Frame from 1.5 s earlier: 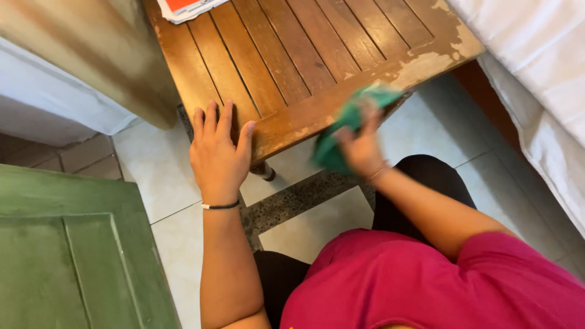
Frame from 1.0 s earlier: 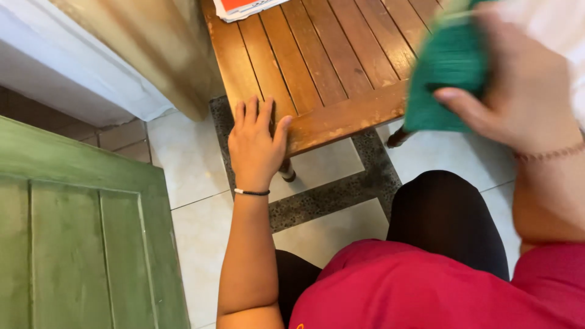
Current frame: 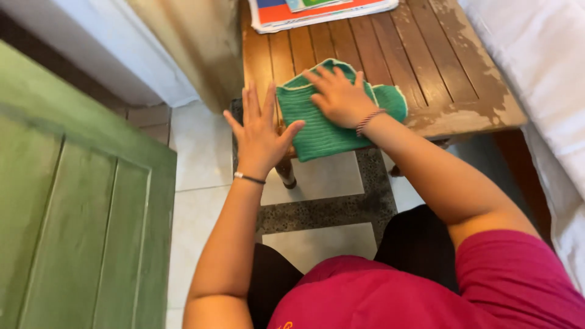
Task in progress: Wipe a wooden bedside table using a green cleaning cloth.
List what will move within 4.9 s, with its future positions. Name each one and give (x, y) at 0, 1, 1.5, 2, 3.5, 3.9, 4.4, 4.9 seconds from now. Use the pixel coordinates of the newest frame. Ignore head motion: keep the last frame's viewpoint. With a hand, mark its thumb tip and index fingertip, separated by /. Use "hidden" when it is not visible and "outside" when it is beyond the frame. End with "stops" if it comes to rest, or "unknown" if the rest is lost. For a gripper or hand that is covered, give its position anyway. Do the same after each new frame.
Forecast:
green cleaning cloth: (331, 111) (252, 59) (270, 127) (268, 115) (252, 54) (259, 132) (254, 53) (256, 99)
left hand: (306, 125)/(274, 84) (247, 47)/(236, 51) (286, 139)/(272, 115) (280, 118)/(269, 96) (252, 55)/(231, 50) (259, 123)/(245, 110) (252, 50)/(239, 52) (257, 94)/(243, 91)
right hand: (312, 103)/(306, 75) (433, 89)/(437, 64) (435, 89)/(439, 66) (438, 91)/(443, 64) (438, 90)/(446, 69) stops

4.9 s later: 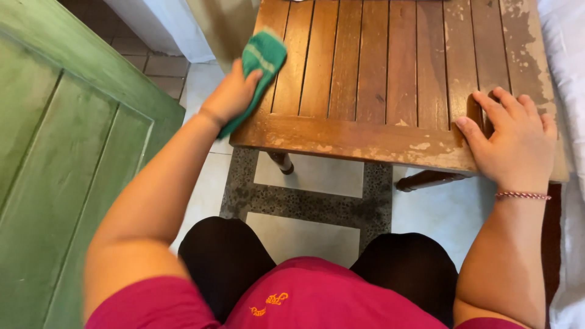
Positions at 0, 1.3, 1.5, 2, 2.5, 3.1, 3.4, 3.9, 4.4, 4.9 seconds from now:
green cleaning cloth: (257, 75) (408, 86) (490, 64) (498, 32) (516, 126) (389, 135) (442, 131) (492, 64) (489, 69) (374, 133)
left hand: (258, 70)/(246, 62) (272, 126)/(264, 88) (271, 126)/(261, 88) (275, 128)/(264, 90) (275, 121)/(265, 87) (262, 113)/(265, 89) (263, 111)/(263, 88) (263, 117)/(260, 90) (263, 119)/(262, 93) (269, 115)/(267, 88)
right hand: (462, 121)/(481, 102) (349, 95)/(364, 60) (426, 57)/(451, 28) (471, 12)/outside (489, 134)/(528, 116) (342, 143)/(355, 112) (386, 132)/(407, 100) (440, 57)/(465, 28) (471, 67)/(504, 41) (327, 145)/(345, 115)

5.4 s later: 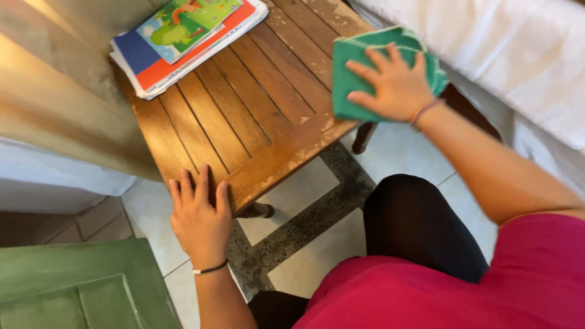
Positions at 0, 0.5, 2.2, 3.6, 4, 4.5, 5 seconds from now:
green cleaning cloth: (384, 75) (329, 39) hidden (291, 150) (242, 185) (192, 117) (258, 136)
left hand: (223, 183)/(204, 166) (224, 186)/(194, 167) (229, 188)/(212, 171) (363, 163)/(336, 121) (264, 184)/(235, 162) (184, 116)/(152, 111) (269, 128)/(240, 108)
right hand: (346, 100)/(346, 65) (292, 54)/(299, 23) unknown

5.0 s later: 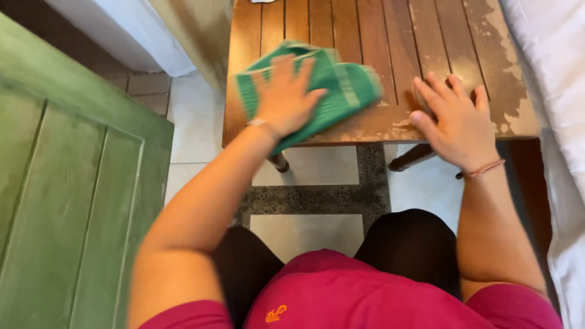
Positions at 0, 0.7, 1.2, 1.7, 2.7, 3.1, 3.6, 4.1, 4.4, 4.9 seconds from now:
green cleaning cloth: (309, 93) outside outside outside (454, 29) (473, 60) outside (551, 20) (560, 50) (353, 69)
left hand: (323, 91)/(308, 58) (363, 57)/(355, 11) outside outside (406, 7)/outside (411, 5)/outside (423, 8)/outside (422, 16)/outside (423, 15)/outside (419, 7)/outside
right hand: (416, 113)/(421, 79) outside outside outside (429, 27)/(456, 12) (454, 52)/(482, 53) outside unknown

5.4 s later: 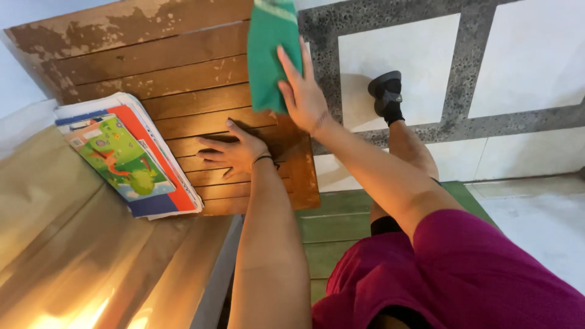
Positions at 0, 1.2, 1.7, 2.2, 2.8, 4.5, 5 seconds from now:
green cleaning cloth: (273, 57) hidden outside (255, 56) (302, 116) (144, 59) (208, 77)
left hand: (226, 121)/(194, 142) (244, 114)/(208, 127) (247, 119)/(212, 133) (250, 130)/(214, 140) (238, 128)/(205, 145) stops

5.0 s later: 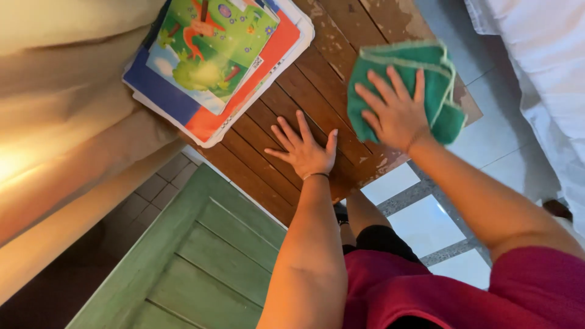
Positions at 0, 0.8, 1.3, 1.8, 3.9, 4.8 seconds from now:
green cleaning cloth: (404, 93) (330, 171) (259, 193) hidden hidden outside
left hand: (335, 130)/(297, 111) (284, 192)/(256, 186) (287, 213)/(282, 199) (286, 227)/(278, 213) (318, 116)/(294, 95) (328, 109)/(299, 93)
right hand: (362, 113)/(356, 90) (311, 187)/(297, 172) (250, 205)/(231, 195) unknown

